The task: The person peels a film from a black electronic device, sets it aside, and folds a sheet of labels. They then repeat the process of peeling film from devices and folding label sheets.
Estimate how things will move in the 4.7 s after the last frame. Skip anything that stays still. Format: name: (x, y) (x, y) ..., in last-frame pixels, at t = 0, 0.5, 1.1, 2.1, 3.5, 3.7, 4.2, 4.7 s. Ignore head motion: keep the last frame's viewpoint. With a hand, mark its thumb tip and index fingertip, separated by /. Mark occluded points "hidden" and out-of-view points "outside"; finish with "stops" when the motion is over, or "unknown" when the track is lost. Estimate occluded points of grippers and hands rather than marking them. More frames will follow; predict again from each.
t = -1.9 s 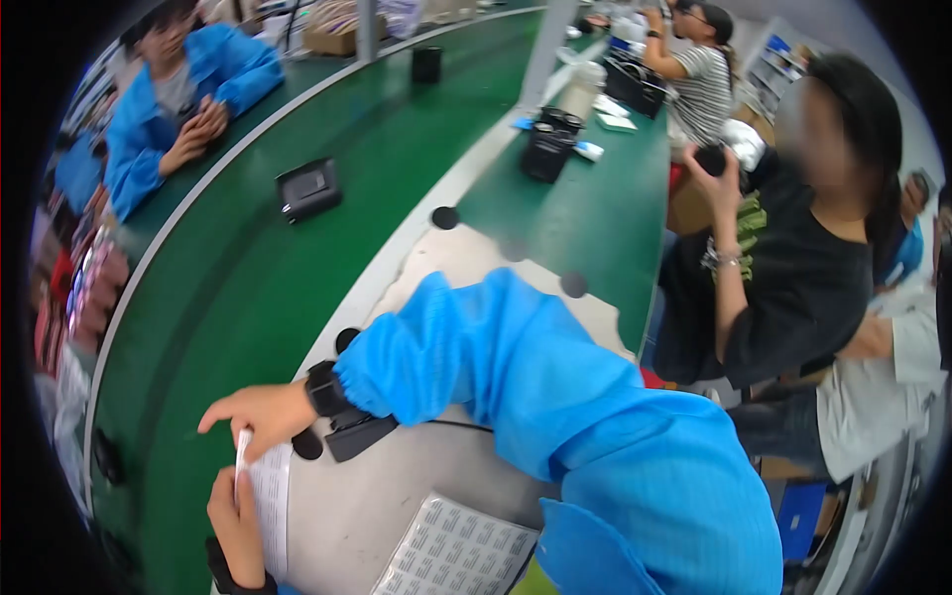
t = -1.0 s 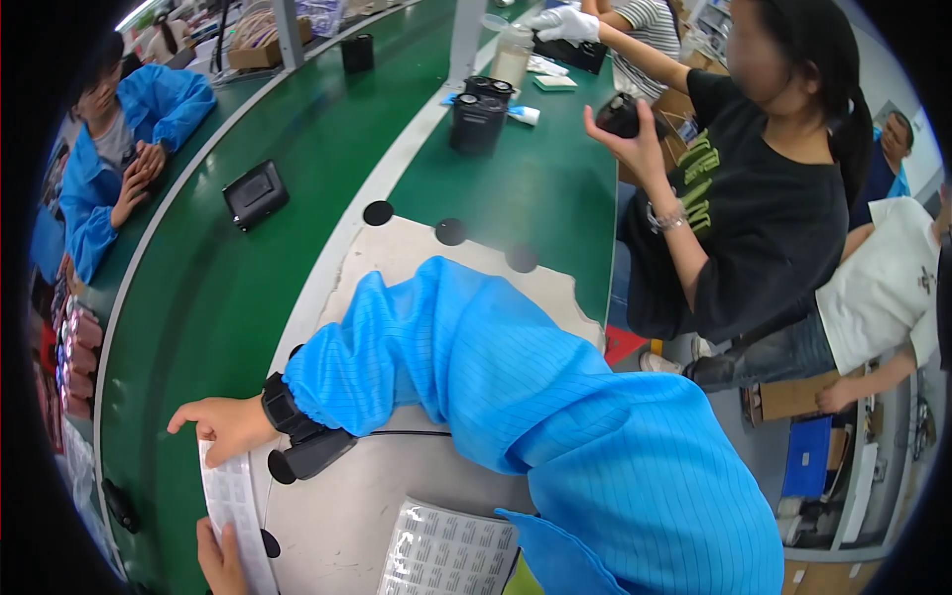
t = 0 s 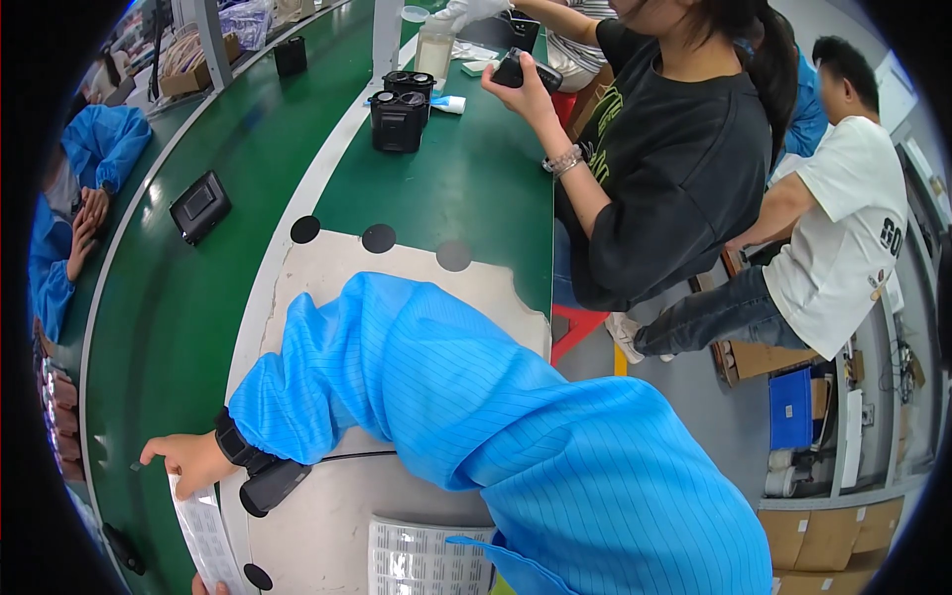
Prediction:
narrow white label sheet: (207, 538) (205, 529) (231, 534) (277, 559) stops
small clear film label: hidden hidden hidden (144, 434) (171, 513) (172, 512) (173, 509) (168, 501)
left hand: (219, 584)/(213, 573) (218, 574)/(213, 564) (236, 555)/(233, 545) (106, 512)/(108, 494) (176, 531)/(138, 513) (180, 527)/(140, 514) (181, 524)/(141, 517) (165, 528)/(143, 509)
right hand: (191, 504)/(152, 460) (193, 494)/(152, 453) (197, 479)/(155, 452) (156, 441)/(142, 423) (173, 503)/(169, 496) (175, 501)/(171, 496) (176, 498)/(171, 494) (152, 468)/(138, 440)

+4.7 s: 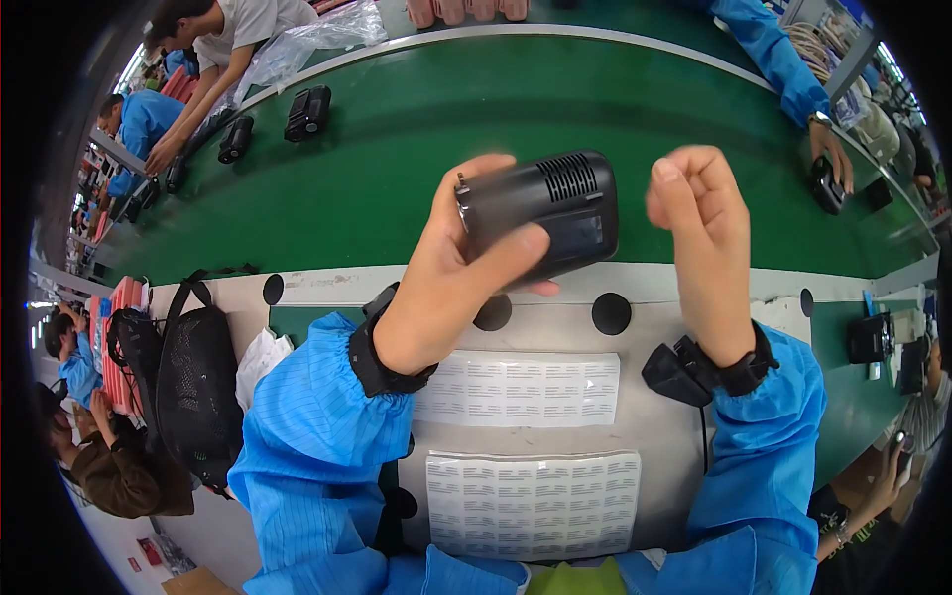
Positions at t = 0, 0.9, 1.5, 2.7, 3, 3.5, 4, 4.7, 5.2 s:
narrow white label sheet: (513, 390) (513, 390) (499, 289) (490, 280) (485, 278) (484, 283) (500, 291) (520, 367) (520, 367)
black electronic device: (538, 216) (672, 139) (714, 153) stops
black electronic device: (308, 113) (308, 113) (308, 113) (308, 113) (308, 113) (308, 113) (308, 113) (308, 113) (469, 128)
left hand: (532, 228)/(510, 161) (537, 339)/(544, 287) (514, 285)/(507, 261) (502, 248)/(492, 248) (502, 245)/(496, 249) (503, 248)/(495, 260) (514, 268)/(507, 268) (429, 96)/(383, 52) (413, 91)/(463, 103)
right hand: (614, 201)/(640, 172) (671, 138)/(691, 115) (575, 260)/(557, 209) (562, 229)/(549, 230) (574, 224)/(569, 215) (578, 230)/(574, 224) (563, 256)/(554, 178) (560, 266)/(542, 181) (580, 209)/(612, 116)

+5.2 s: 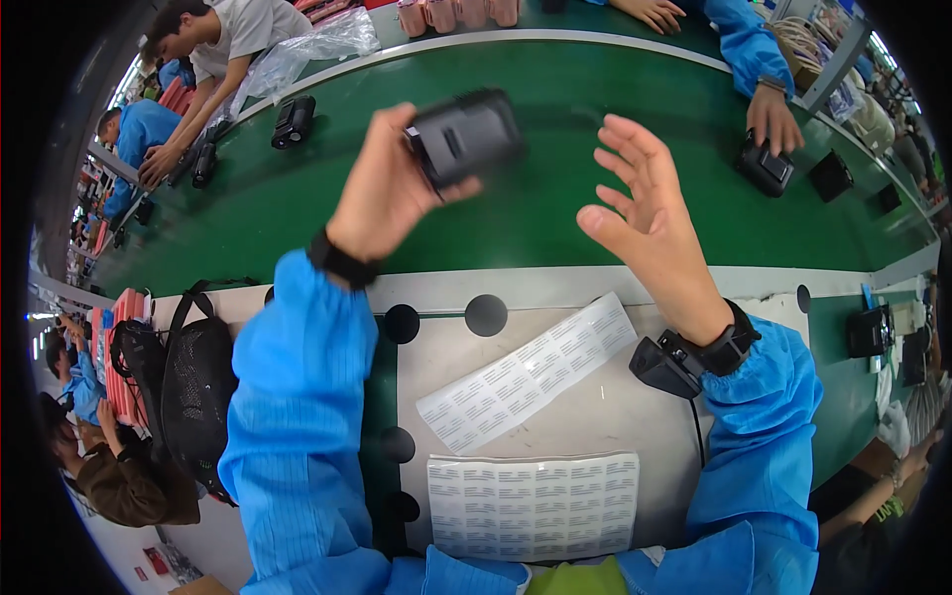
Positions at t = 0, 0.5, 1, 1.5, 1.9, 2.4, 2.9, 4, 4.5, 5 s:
narrow white label sheet: (528, 373) (528, 373) (528, 373) (528, 373) (528, 373) (528, 373) (528, 373) (492, 295) (485, 293) (481, 360)
black electronic device: (464, 138) (501, 248) (468, 251) (482, 250) (488, 248) (517, 265) (527, 258) (680, 156) stops
small clear film label: (589, 118) (616, 130) (559, 270) (550, 271) (551, 272) (562, 284) hidden hidden hidden hidden
small clear film label: hidden hidden hidden hidden hidden hidden hidden hidden (535, 230) (543, 194)
left hand: (407, 101)/(457, 112) (490, 217)/(497, 177) (534, 289)/(487, 170) (539, 291)/(483, 183) (538, 293)/(480, 186) (523, 271)/(501, 199) (512, 236)/(508, 203) (493, 275)/(487, 266) (488, 266)/(484, 260) (487, 231)/(469, 187)
right hand: (579, 216)/(608, 121) (631, 187)/(644, 127) (584, 273)/(594, 262) (575, 284)/(585, 274) (577, 276)/(588, 270) (601, 218)/(629, 149) (565, 250)/(547, 186) (563, 261)/(552, 238) (562, 234)/(560, 227) (580, 194)/(570, 197)

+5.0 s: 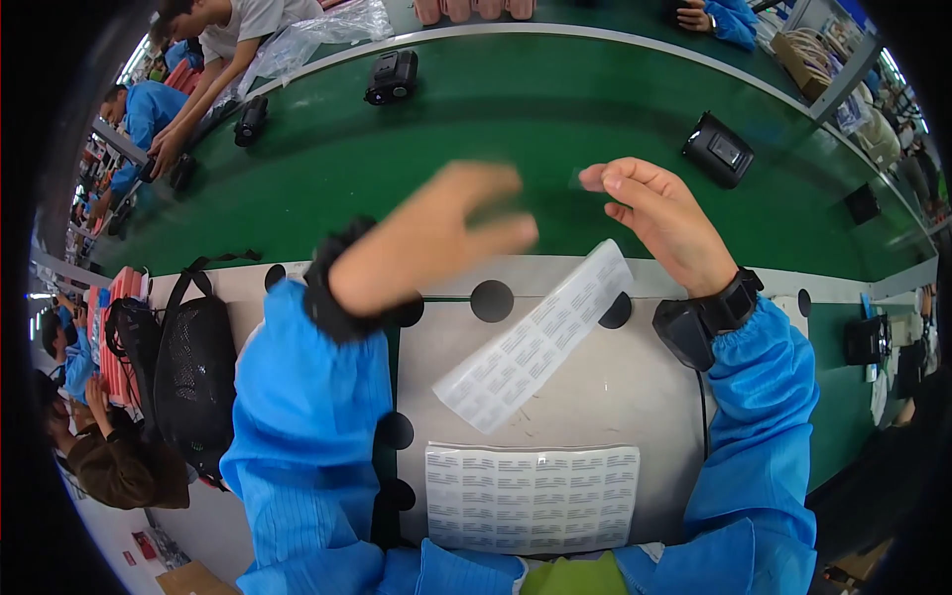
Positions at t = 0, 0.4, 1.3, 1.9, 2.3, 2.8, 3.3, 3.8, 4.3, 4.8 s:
black electronic device: (391, 77) (397, 68) (510, 194) (502, 192) (504, 192) (501, 194) (544, 212) (556, 214) (561, 214) (552, 218)
small clear film label: (574, 180) (561, 192) (547, 219) (543, 220) (541, 220) (544, 219) (561, 236) (590, 207) (589, 208) (569, 225)
left hand: (515, 214)/(493, 170) (423, 81)/(379, 51) (499, 179)/(503, 152) (530, 229)/(495, 151) (522, 224)/(495, 145) (521, 221)/(490, 154) (513, 202)/(516, 148) (529, 286)/(528, 135) (536, 285)/(531, 139) (516, 287)/(516, 140)
right hand: (612, 182)/(601, 184) (592, 187)/(583, 193) (574, 221)/(580, 217) (570, 221)/(576, 217) (567, 222)/(576, 221) (584, 211)/(599, 202) (578, 211)/(576, 144) (622, 171)/(582, 152) (614, 178)/(588, 148) unknown

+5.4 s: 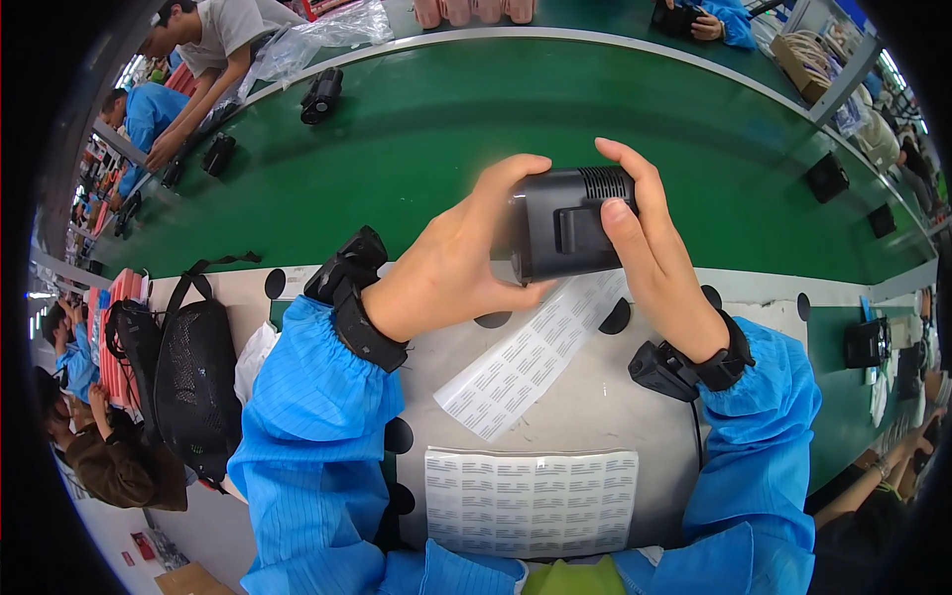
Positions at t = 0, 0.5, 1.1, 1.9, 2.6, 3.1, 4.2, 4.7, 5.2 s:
narrow white label sheet: (533, 351) (533, 351) (533, 351) (533, 351) (527, 319) (531, 260) (543, 278) (545, 305) (566, 322)
black electronic device: (574, 223) (572, 224) (571, 223) (570, 222) (649, 157) (689, 168) stops
black electronic device: (321, 95) (321, 95) (321, 95) (321, 95) (321, 95) (321, 95) (321, 95) (321, 95) (428, 68)
small clear film label: hidden hidden hidden hidden hidden hidden (538, 186) (536, 191) (551, 168)
left hand: (545, 280)/(545, 161) (540, 287)/(541, 163) (543, 287)/(540, 161) (545, 281)/(536, 163) (528, 325)/(525, 288) (504, 241)/(497, 231) (516, 259)/(504, 256) (490, 250)/(487, 225) (454, 83)/(414, 43)
right hand: (609, 204)/(607, 149) (608, 199)/(600, 151) (615, 196)/(594, 153) (603, 196)/(597, 150) (664, 138)/(683, 111) (591, 241)/(586, 231) (573, 254)/(556, 186) (572, 275)/(558, 197) (566, 257)/(564, 182)

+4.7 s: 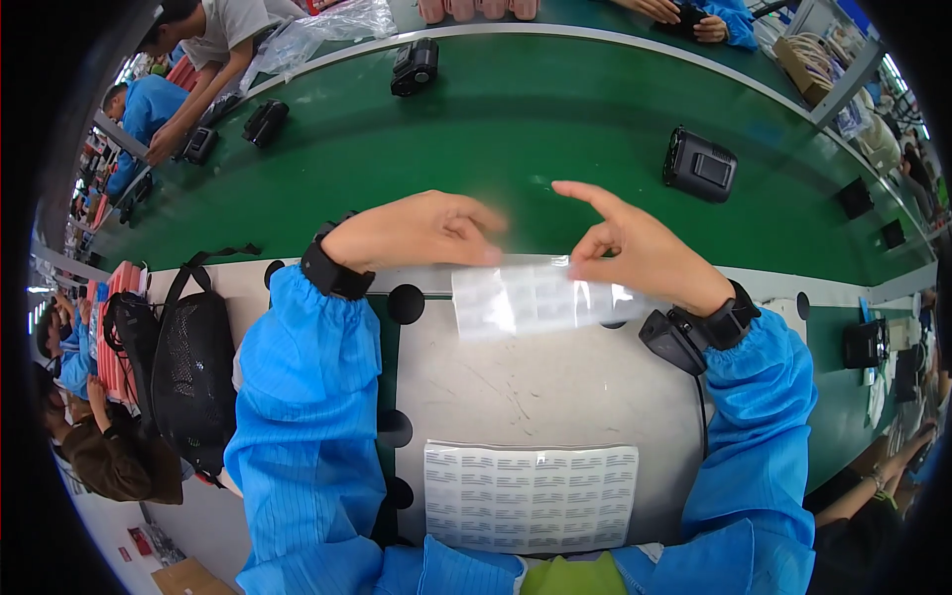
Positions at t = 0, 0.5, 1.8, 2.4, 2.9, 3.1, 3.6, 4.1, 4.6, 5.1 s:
narrow white label sheet: (550, 296) (572, 313) (572, 313) (572, 313) (572, 313) (572, 313) (572, 313) (572, 313) (573, 265) (564, 263)
black electronic device: (415, 67) (433, 60) (566, 192) (561, 197) (564, 197) (562, 195) (588, 221) (593, 188) (675, 149) (675, 149)
small clear film label: (541, 183) (556, 160) (594, 227) (587, 231) (588, 232) (585, 230) hidden hidden hidden hidden
left hand: (494, 241)/(491, 217) (458, 76)/(419, 35) (571, 230)/(534, 144) (564, 236)/(530, 151) (569, 238)/(528, 153) (567, 236)/(526, 154) (563, 228)/(545, 166) (561, 236)/(545, 188) (546, 286)/(535, 263) (521, 272)/(511, 250)
right hand: (576, 267)/(563, 190) (570, 250)/(569, 174) (615, 228)/(624, 225) (611, 238)/(621, 233) (609, 232)/(625, 238) (612, 227)/(627, 212) (597, 231)/(600, 154) (604, 202)/(607, 144) (680, 137)/(712, 103) (593, 269)/(596, 253)

